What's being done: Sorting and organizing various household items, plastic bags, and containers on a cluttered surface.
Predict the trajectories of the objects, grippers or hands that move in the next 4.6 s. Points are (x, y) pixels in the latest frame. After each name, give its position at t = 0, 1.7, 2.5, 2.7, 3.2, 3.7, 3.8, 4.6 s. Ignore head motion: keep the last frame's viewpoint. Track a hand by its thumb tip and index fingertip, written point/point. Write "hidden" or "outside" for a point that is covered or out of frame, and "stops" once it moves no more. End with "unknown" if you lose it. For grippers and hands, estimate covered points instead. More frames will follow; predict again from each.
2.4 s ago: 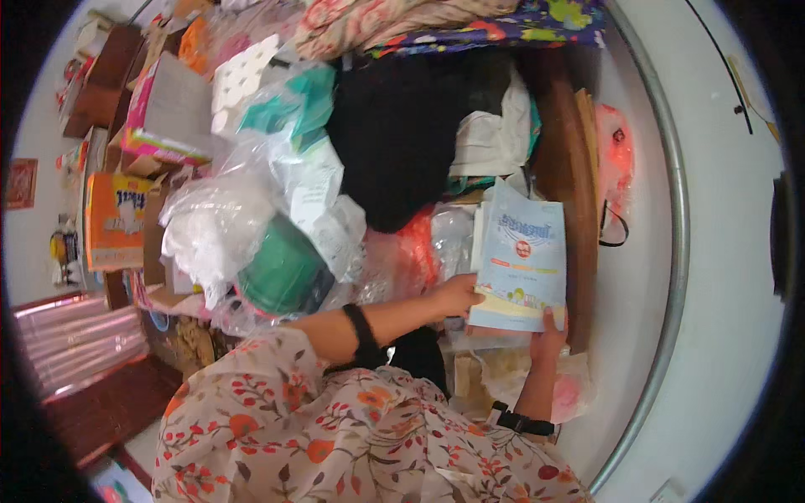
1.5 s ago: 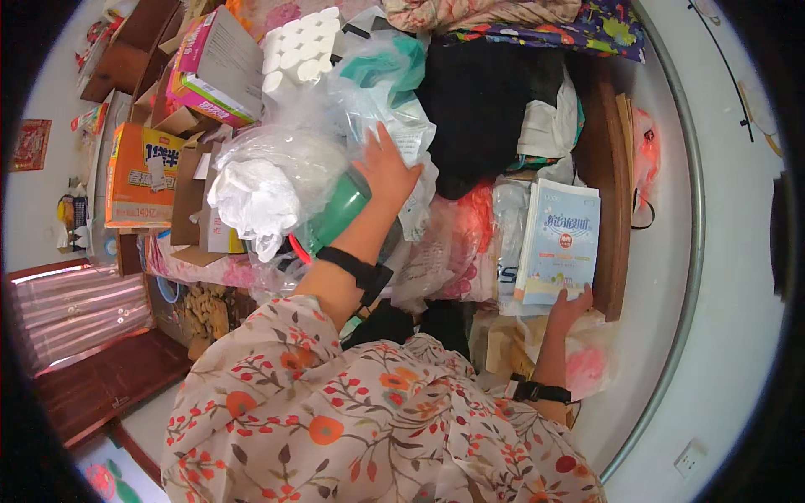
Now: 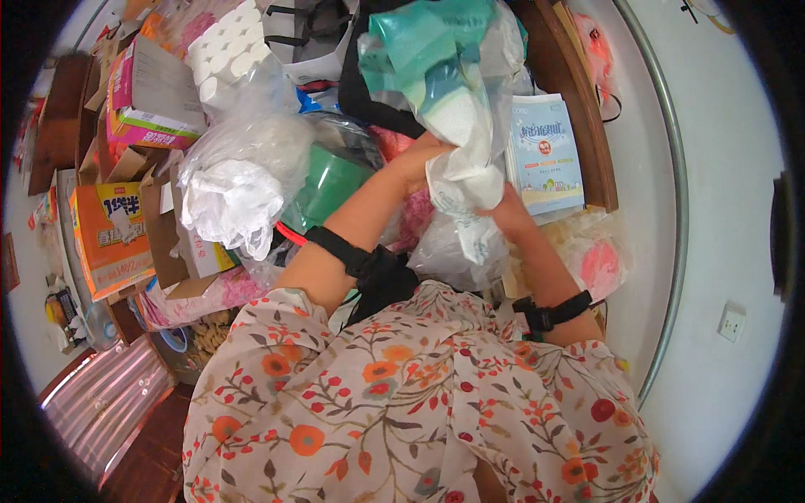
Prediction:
bunch of clear, printed white and teal plastic bags: (447, 113) (410, 126) (502, 90) (493, 112) (449, 126) (435, 139) (430, 144) (440, 161)
left hand: (464, 148)/(468, 130) (327, 83)/(357, 72) (428, 162)/(433, 159) (518, 221)/(514, 182) (427, 141)/(399, 153) (450, 167)/(408, 188) (447, 187)/(400, 185) (473, 213)/(481, 166)
right hand: (474, 202)/(471, 173) (514, 188)/(515, 165) (611, 141)/(616, 124) (568, 156)/(559, 133) (521, 184)/(530, 158) (486, 199)/(480, 166) (473, 208)/(465, 183) (495, 179)/(487, 157)

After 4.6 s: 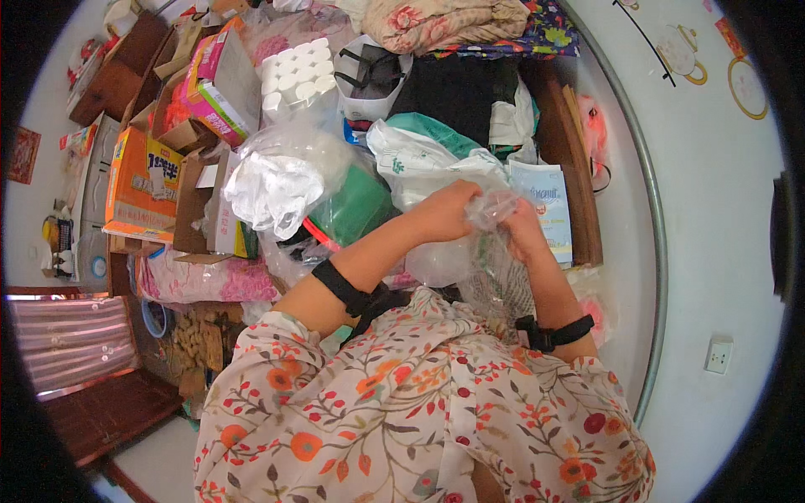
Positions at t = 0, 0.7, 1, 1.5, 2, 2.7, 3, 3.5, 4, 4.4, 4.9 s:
bunch of clear, printed white and teal plastic bags: (453, 195) (448, 193) (441, 188) (444, 197) (466, 198) (478, 224) (484, 222) (486, 231) (473, 214) (450, 230) (466, 254)
left hand: (472, 229)/(483, 192) (463, 217)/(462, 200) (444, 194)/(450, 180) (451, 192)/(447, 174) (484, 234)/(498, 216) (511, 225)/(527, 201) (505, 188)/(515, 166) (467, 262)/(483, 232) (464, 180)/(460, 179) (470, 185)/(477, 194) (468, 261)/(480, 197)
right hand: (493, 209)/(489, 194) (499, 182)/(488, 166) (484, 212)/(516, 158) (495, 222)/(476, 203) (501, 192)/(476, 186) (496, 226)/(493, 213) (471, 267)/(463, 260) (480, 266)/(469, 257) (538, 191)/(535, 167) (465, 245)/(482, 184) (518, 223)/(501, 217)

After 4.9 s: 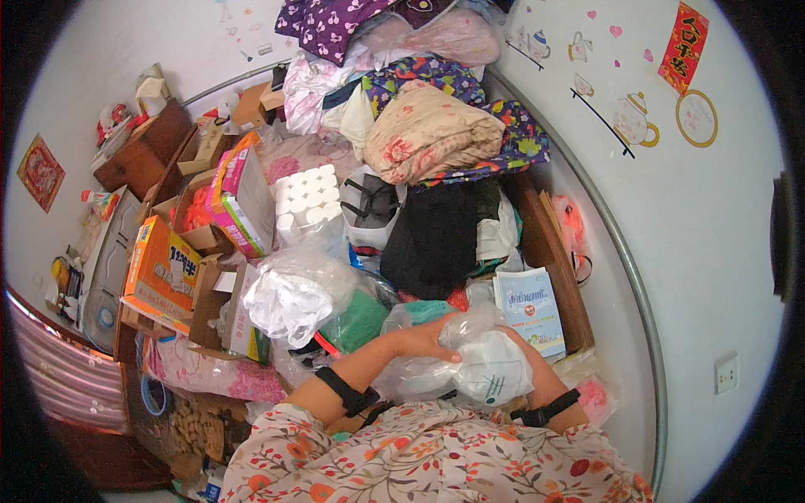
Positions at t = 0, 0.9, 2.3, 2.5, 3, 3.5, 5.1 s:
bunch of clear, printed white and teal plastic bags: (459, 358) (423, 379) (270, 437) (277, 439) (288, 435) stops
crumpled white plastic bag: (288, 304) (288, 304) (288, 304) (288, 304) (288, 304) (288, 304) (356, 366)
large clear bag holding black plastic: (333, 342) (333, 342) (333, 342) (333, 342) (333, 342) (344, 350) (384, 337)
left hand: (457, 362)/(466, 309) (416, 341)/(431, 352) (270, 430)/(249, 418) (277, 433)/(254, 425) (276, 409)/(266, 404) (299, 349)/(267, 333) (341, 380)/(330, 347)
right hand: (500, 326)/(485, 323) (445, 362)/(443, 360) (320, 408)/(322, 402) (322, 402)/(325, 399) (327, 355)/(327, 351) (380, 369)/(384, 355) (442, 318)/(441, 325)

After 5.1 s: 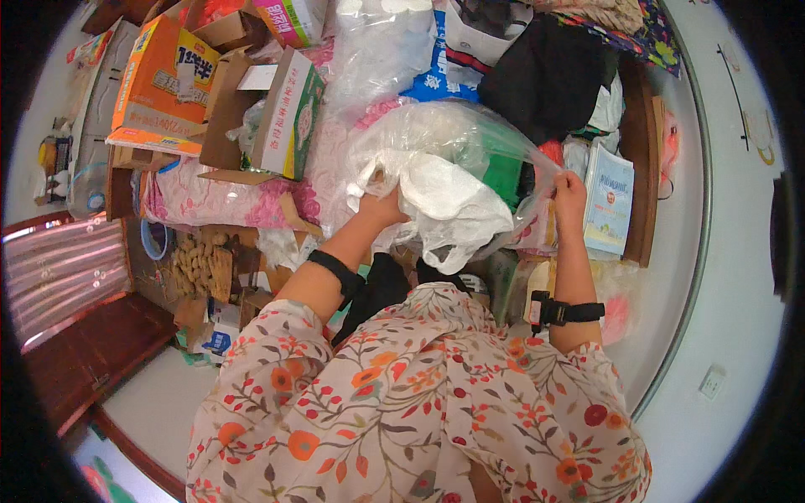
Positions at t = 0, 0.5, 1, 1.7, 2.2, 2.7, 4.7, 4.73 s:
crumpled white plastic bag: (440, 204) (425, 192) (548, 200) (609, 195) (488, 175) (428, 201) hidden hidden
clear plastic bag with white contents: (421, 145) (421, 145) (458, 172) (450, 185) (437, 203) (414, 199) (388, 192) (384, 192)
large clear bag holding black plastic: (472, 170) (464, 182) (424, 195) (427, 208) stops
left hand: (405, 215)/(397, 170) (428, 220)/(437, 204) (404, 175)/(405, 141) (396, 165)/(398, 145) (385, 155)/(392, 140) (409, 182)/(427, 146) (402, 171)/(416, 160) (406, 173)/(418, 161)
right hand: (556, 173)/(551, 180) (420, 220)/(435, 184) (550, 191)/(539, 175) (590, 203)/(582, 184) (488, 200)/(503, 173) (406, 206)/(409, 185) (417, 247)/(416, 237) (420, 230)/(420, 223)

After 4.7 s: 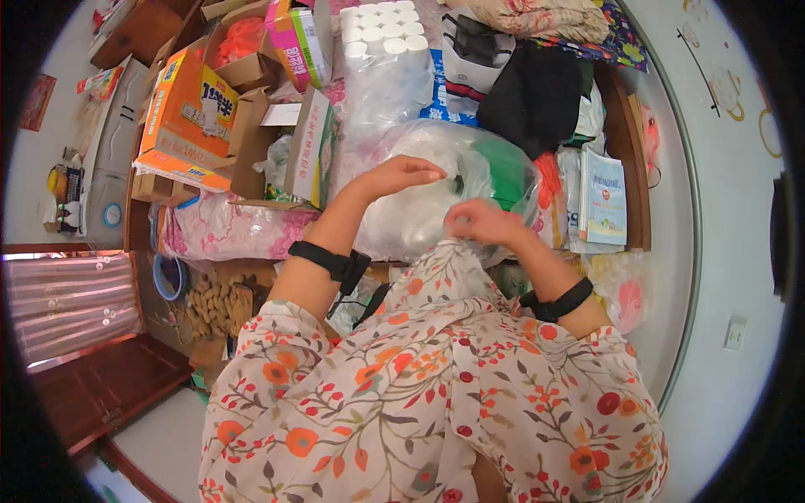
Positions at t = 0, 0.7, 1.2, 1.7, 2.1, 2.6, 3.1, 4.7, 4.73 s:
clear plastic bag with white contents: (410, 207) (415, 197) (418, 202) (419, 228) (412, 218) (410, 216) (429, 195) (423, 255) (424, 255)
left hand: (433, 182)/(441, 174) (420, 153)/(433, 139) (451, 177)/(446, 204) (432, 160)/(443, 180) (444, 169)/(436, 187) (431, 167)/(434, 192) (377, 168)/(391, 179) (423, 218)/(420, 218) (424, 218)/(421, 216)
right hand: (450, 231)/(448, 226) (492, 205)/(486, 190) (464, 176)/(462, 160) (465, 201)/(455, 192) (462, 169)/(446, 165) (463, 152)/(453, 163) (520, 145)/(513, 145) (444, 208)/(436, 198) (443, 209)/(435, 197)

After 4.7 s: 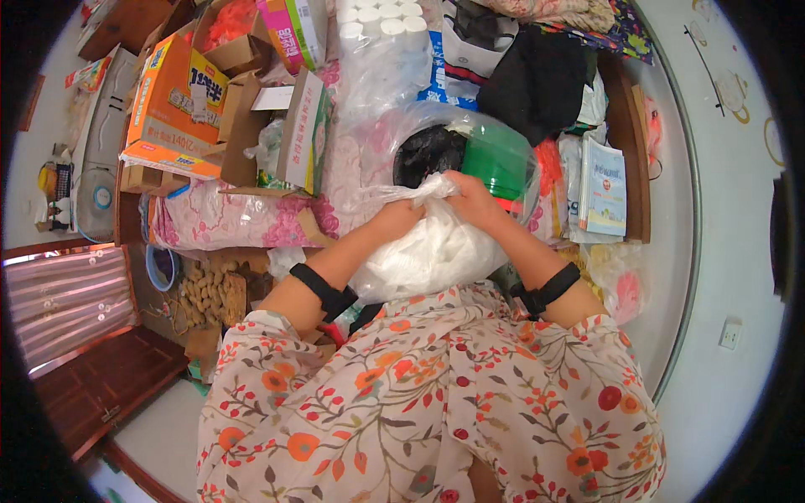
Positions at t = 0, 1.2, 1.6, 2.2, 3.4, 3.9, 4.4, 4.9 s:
clear plastic bag with white contents: (425, 245) (428, 250) (412, 240) (319, 174) (366, 191) (353, 183) stops
green bucket with red lid: (496, 170) (496, 170) (496, 170) (488, 167) (490, 155) (533, 138) (571, 150) (603, 141)
large clear bag holding black plastic: (450, 161) (450, 161) (450, 161) (450, 161) (450, 161) (476, 158) (540, 106) (579, 133)
left hand: (424, 205)/(421, 203) (426, 245)/(423, 227) (398, 226)/(401, 215) (292, 174)/(283, 168) (383, 202)/(361, 194) (434, 145)/(424, 114) (451, 105)/(449, 116) (460, 105)/(447, 87)
right hand: (445, 197)/(437, 184) (438, 219)/(426, 212) (428, 216)/(423, 195) (486, 214)/(484, 176) (531, 169)/(527, 175) (575, 174)/(561, 173) (605, 192)/(594, 186) (637, 182)/(624, 176)

